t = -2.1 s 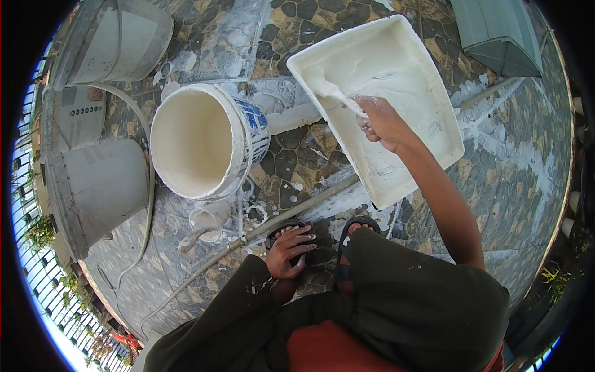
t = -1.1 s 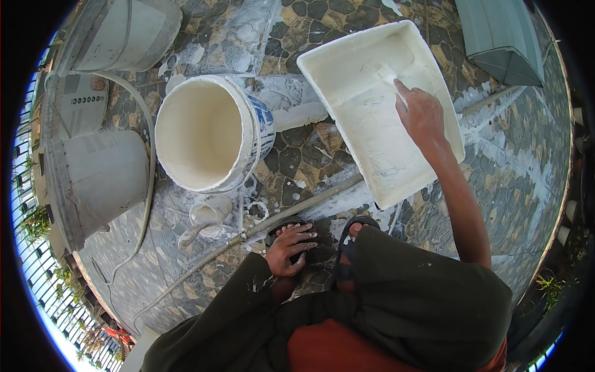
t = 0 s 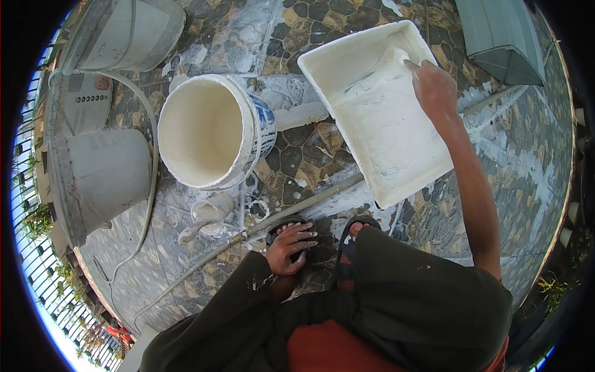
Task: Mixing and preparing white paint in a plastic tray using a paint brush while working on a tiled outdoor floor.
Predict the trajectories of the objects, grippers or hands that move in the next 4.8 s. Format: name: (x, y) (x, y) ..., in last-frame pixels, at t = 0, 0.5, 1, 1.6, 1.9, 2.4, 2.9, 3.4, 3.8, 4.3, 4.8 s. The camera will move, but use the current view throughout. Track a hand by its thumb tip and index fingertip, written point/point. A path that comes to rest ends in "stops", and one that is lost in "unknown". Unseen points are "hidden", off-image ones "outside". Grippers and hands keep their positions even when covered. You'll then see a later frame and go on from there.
white paint-covered brush: (404, 61) (411, 68) (371, 88) (347, 86) (377, 71) (413, 57) (404, 64) (358, 93) (343, 92) (396, 60) (409, 66)
right hand: (418, 76)/(407, 64) (415, 76)/(415, 65) (383, 100)/(381, 103) (355, 92)/(358, 93) (382, 73)/(386, 78) (415, 59)/(419, 59) (416, 80)/(409, 66) (363, 103)/(361, 90) (345, 95)/(348, 92) (406, 67)/(409, 65) (417, 76)/(421, 76)

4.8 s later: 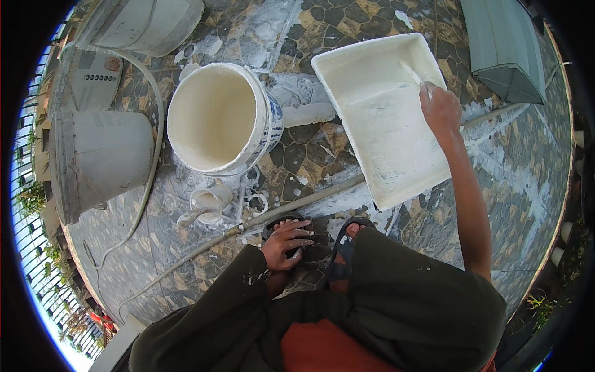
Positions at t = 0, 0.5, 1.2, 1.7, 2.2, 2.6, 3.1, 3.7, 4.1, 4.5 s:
white paint-covered brush: (416, 77) (394, 86) (381, 92) (419, 125) (430, 112) (385, 126) (445, 129) (409, 102) (448, 140) (406, 163)
left hand: (298, 252)/(313, 244) (297, 252)/(312, 244) (299, 251)/(313, 243) (297, 251)/(312, 245) (298, 250)/(312, 244) (297, 249)/(312, 244) (297, 250)/(311, 244) (311, 246)/(324, 236) (381, 202)/(382, 187) (369, 208)/(373, 201)
right hand: (423, 87)/(426, 88) (410, 100)/(409, 99) (397, 108)/(399, 100) (426, 145)/(428, 139) (434, 131)/(437, 121) (390, 144)/(393, 130) (448, 148)/(453, 141) (418, 119)/(420, 109) (458, 156)/(460, 151) (427, 179)/(427, 164)

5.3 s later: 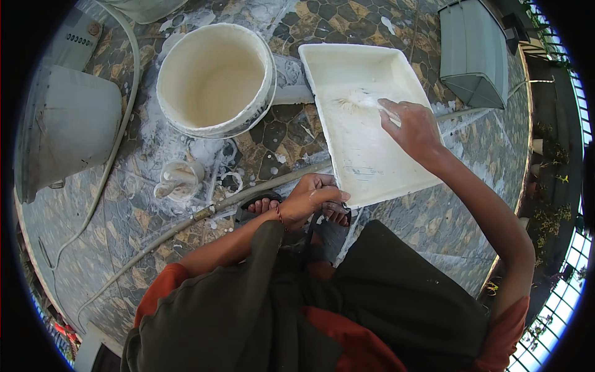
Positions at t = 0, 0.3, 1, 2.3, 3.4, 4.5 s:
white paint-covered brush: (374, 105) (406, 88) (369, 81) (366, 75) (402, 84) (362, 91)
right hand: (386, 115)/(386, 105) (411, 95)/(417, 99) (373, 81)/(383, 90) (384, 82)/(371, 73) (403, 87)/(413, 90) (379, 101)/(370, 85)

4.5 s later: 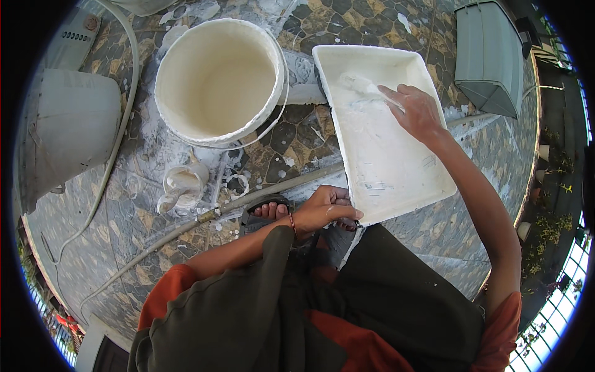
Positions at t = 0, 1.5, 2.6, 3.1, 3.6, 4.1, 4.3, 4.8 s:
white paint-covered brush: (374, 92) (359, 97) (415, 84) (400, 95) (355, 103) (412, 99) (424, 104) (414, 124)
right hand: (391, 104)/(382, 86) (365, 104)/(368, 96) (423, 100)/(420, 92) (407, 106)/(410, 98) (365, 115)/(362, 100) (425, 117)/(422, 105) (431, 121)/(432, 111) (422, 143)/(423, 129)

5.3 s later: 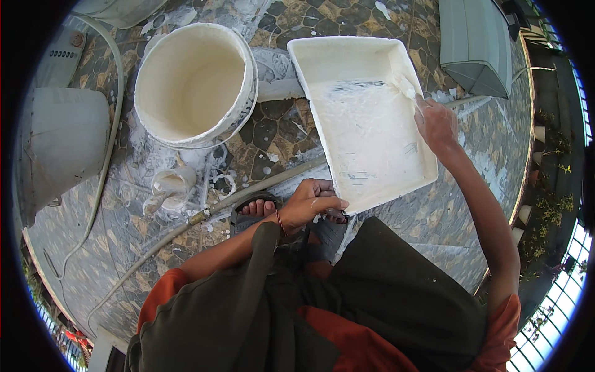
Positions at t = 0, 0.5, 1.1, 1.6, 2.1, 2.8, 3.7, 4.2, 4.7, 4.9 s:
white paint-covered brush: (410, 93) (403, 76) (413, 96) (405, 78) (390, 67) (341, 75) (342, 68) (381, 65) (385, 65) (400, 63)
right hand: (421, 109)/(420, 97) (413, 85)/(415, 85) (422, 107)/(422, 104) (411, 87)/(415, 87) (392, 69)/(404, 72) (346, 76)/(358, 82) (347, 76)/(355, 74) (380, 69)/(391, 64) (393, 71)/(394, 73) (406, 71)/(407, 72)

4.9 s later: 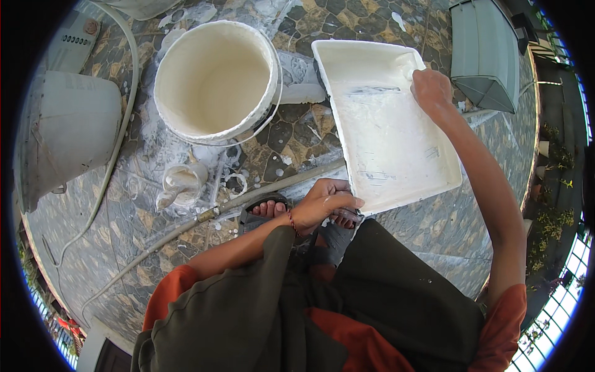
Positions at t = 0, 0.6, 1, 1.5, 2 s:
white paint-covered brush: (413, 74) (380, 74) (353, 84) (356, 78) (343, 80)
right hand: (418, 83)/(418, 84) (383, 75)/(398, 76) (360, 88)/(368, 79) (374, 89)/(366, 79) (357, 86)/(355, 84)

